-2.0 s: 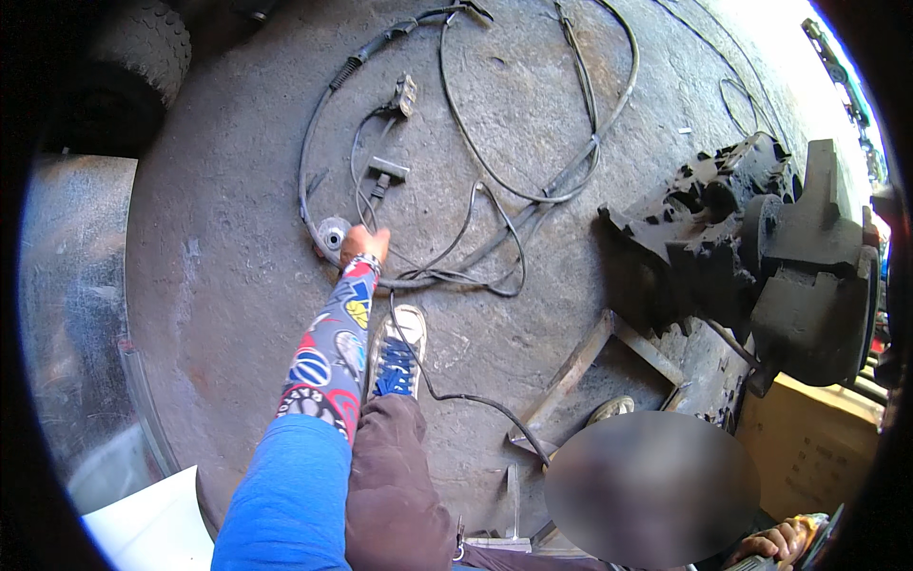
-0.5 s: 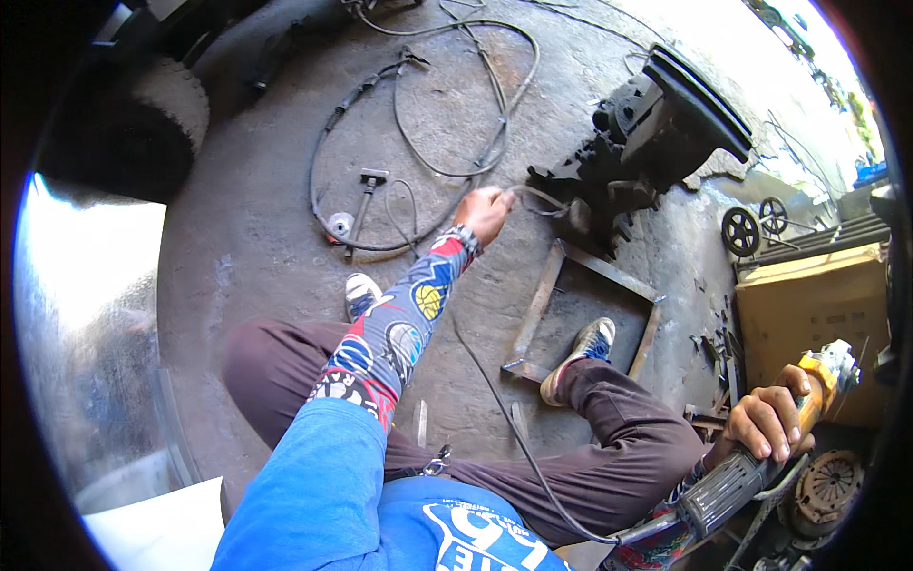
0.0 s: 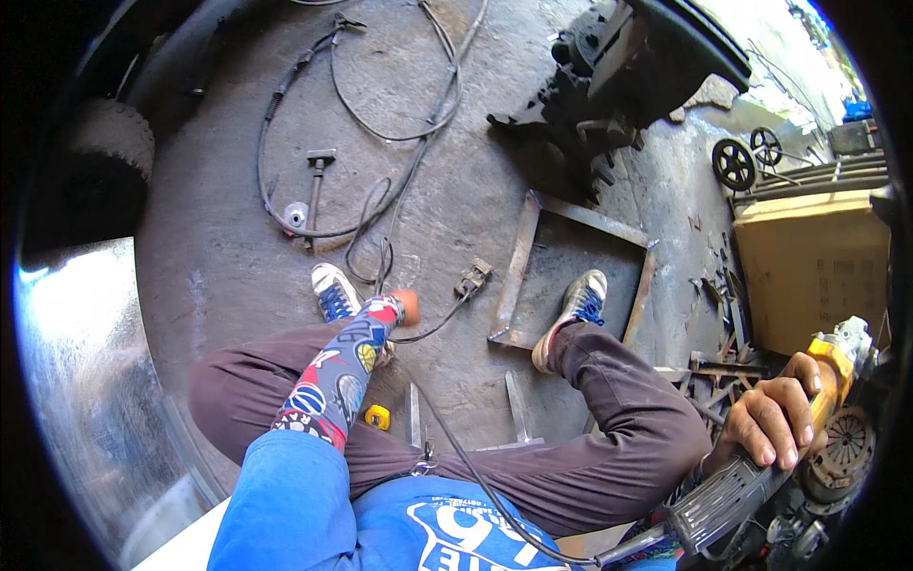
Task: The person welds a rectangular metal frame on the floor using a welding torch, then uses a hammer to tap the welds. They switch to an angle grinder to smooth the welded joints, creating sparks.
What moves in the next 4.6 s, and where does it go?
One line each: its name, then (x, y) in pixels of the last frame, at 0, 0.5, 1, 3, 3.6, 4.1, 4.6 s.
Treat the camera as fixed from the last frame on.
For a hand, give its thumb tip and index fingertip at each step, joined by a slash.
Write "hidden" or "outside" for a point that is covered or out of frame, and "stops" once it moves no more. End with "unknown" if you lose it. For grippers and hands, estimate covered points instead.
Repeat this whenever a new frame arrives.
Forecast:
yellow and grey angle grinder: (782, 440) (789, 419) (790, 417) (461, 453) (728, 483) hidden hidden
extension socket block with cord: (474, 278) (479, 261) (471, 257) stops
black welding torch with thick cable: (317, 47) (317, 47) (317, 47) (317, 47) (317, 47) (301, 65) (293, 80)
large green cutting disc: hidden hidden hidden (576, 299) (858, 434) hidden hidden
left hand: (410, 308)/(403, 306) (479, 275)/(465, 271) (443, 225)/(423, 222) unknown
right hand: (824, 427)/(818, 374) (815, 417)/(806, 370) (811, 419)/(805, 364) (534, 441)/(412, 394) (760, 507)/(758, 444) unknown

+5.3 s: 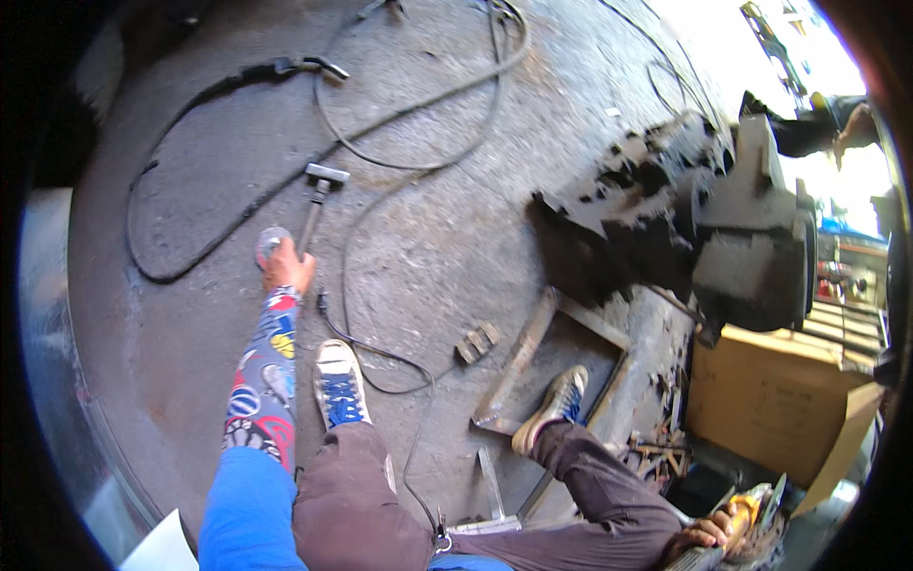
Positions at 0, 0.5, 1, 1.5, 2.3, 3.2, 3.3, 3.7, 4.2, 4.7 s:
yellow and grey angle grinder: hidden hidden (704, 553) (689, 568) outside outside outside outside (683, 566) (688, 557)
large green cutting disc: hidden hidden (758, 527) (752, 545) (740, 560) outside outside outside (727, 561) (731, 544)
left hand: (308, 254)/(289, 245) (344, 319)/(327, 314) (292, 273)/(293, 269) unknown

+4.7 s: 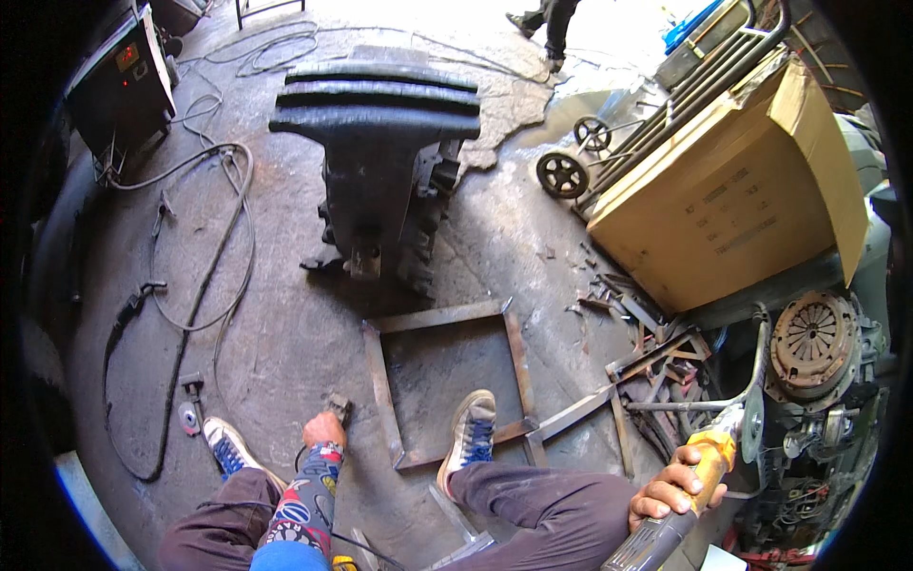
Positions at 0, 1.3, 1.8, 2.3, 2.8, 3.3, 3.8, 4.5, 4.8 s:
yellow and grey angle grinder: (688, 488) outside (583, 555) outside (405, 566) outside outside outside outside
large green cutting disc: (752, 425) outside (738, 562) outside (412, 565) outside outside outside outside
small metal lock nut: hidden (677, 514) (722, 470) (466, 512) (410, 501) (374, 527) (382, 544) (396, 570) outside
left hand: (331, 423)/(331, 426) (342, 523)/(304, 472) outside/(248, 506) outside outside outside/(409, 548) outside outside outside
right hand: (726, 487)/(703, 452) outside/(535, 539) (635, 550)/(592, 512) (573, 570)/(493, 502) (461, 528)/(396, 504) (423, 544)/(385, 521) (424, 545)/(362, 513) (407, 533)/(364, 508) (415, 527)/(369, 502)

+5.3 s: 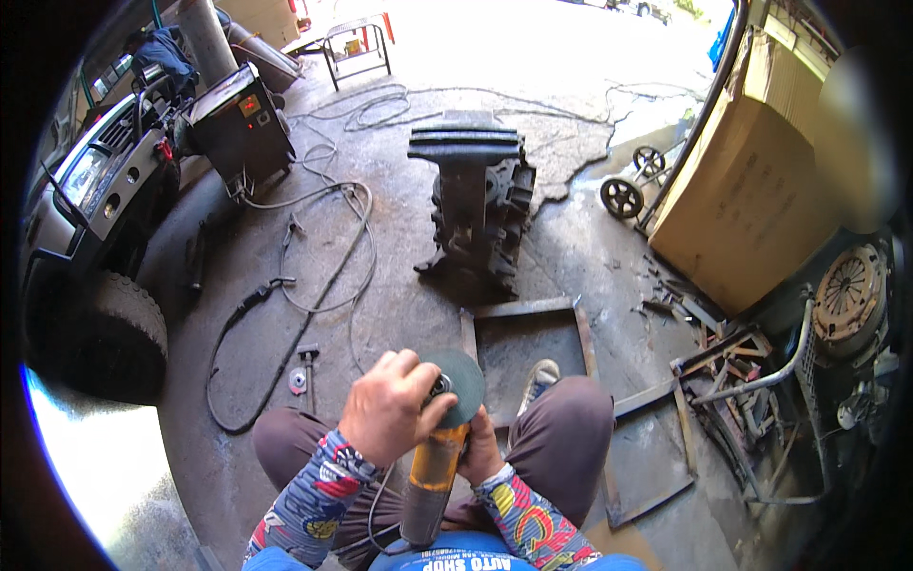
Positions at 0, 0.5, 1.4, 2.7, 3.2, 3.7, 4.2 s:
yellow and grey angle grinder: (434, 464) (435, 461) (455, 448) (464, 433) (446, 461) (453, 468) (440, 463)
large green cutting disc: (449, 388) (453, 382) (457, 139) hidden (453, 141) stops
small worn grinding disc: (298, 381) (298, 381) hidden (296, 357) (470, 382) (474, 390) (459, 389)
left hand: (445, 403)/(438, 377) (439, 383)/(440, 361) (433, 131)/(433, 140) (297, 359)/(289, 366) (450, 402)/(455, 394) (459, 423)/(460, 388) (425, 391)/(452, 351)
right hand: (476, 403)/(444, 392) (483, 398)/(447, 386) (507, 395)/(476, 397) (512, 382)/(480, 388) (494, 402)/(465, 393) (504, 409)/(461, 397) (495, 406)/(437, 396)

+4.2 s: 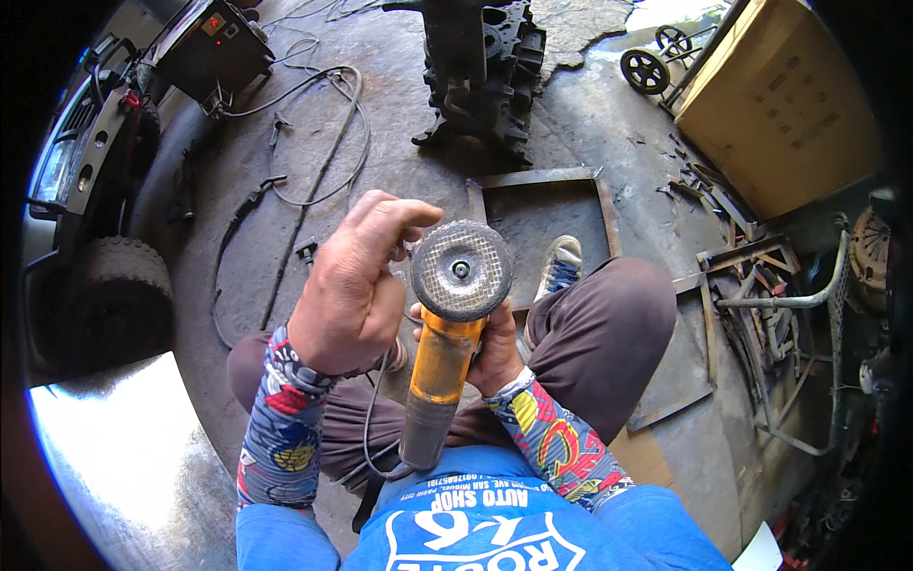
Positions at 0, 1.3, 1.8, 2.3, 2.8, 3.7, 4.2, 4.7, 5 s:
yellow and grey angle grinder: (441, 365) (440, 370) (443, 355) (442, 355) (439, 370) (379, 363) (353, 236) (370, 261) (375, 277)
small worn grinding disc: (461, 270) (461, 271) (459, 263) (457, 261) (452, 260) (365, 257) (336, 198) (360, 233) (369, 251)
small metal lock nut: hidden (459, 267) (459, 257) (453, 260) (447, 264) (359, 259) (333, 197) (358, 231) (367, 249)
left hand: (408, 276)/(439, 216) (447, 281)/(446, 250) (435, 267)/(442, 240) (438, 263)/(444, 203) (489, 273)/(411, 205) (438, 380)/(420, 344) (389, 255)/(384, 259) (392, 285)/(377, 287) (396, 297)/(375, 296)
right hand: (505, 290)/(434, 280) (487, 291)/(440, 283) (494, 284)/(445, 273) (496, 285)/(442, 275) (492, 285)/(435, 278) (440, 257)/(409, 255) (538, 113)/(523, 124) (533, 68)/(542, 59) (552, 82)/(526, 64)

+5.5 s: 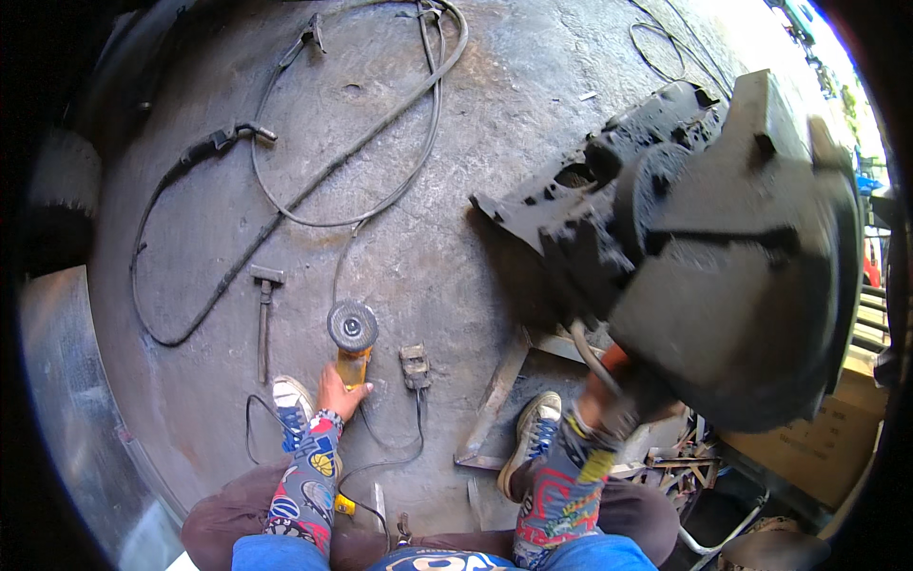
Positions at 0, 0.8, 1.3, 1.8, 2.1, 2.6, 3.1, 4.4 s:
yellow and grey angle grinder: (351, 371) (366, 393) (386, 422) (351, 358) (413, 456) outside (569, 538) (528, 495)
small worn grinding disc: (352, 325) (365, 348) (382, 377) (351, 307) (366, 423) outside (614, 519) (561, 463)
small metal lock nut: (351, 325) (364, 348) (382, 377) (349, 306) (414, 404) outside (615, 517) hidden
black engine block with bench vise: (678, 236) (614, 136) (593, 214) stops
left hand: (367, 389)/(340, 373) (461, 59)/(427, 15) (293, 138)/(279, 122) (367, 374)/(341, 358) (428, 451)/(413, 433) outside outside/(511, 547) (504, 545)/(489, 514)
right hand: (661, 361)/(664, 331) (616, 157)/(583, 137) (541, 241)/(532, 190) outside/(628, 564) outside outside (552, 547)/(552, 534) (558, 495)/(534, 476)

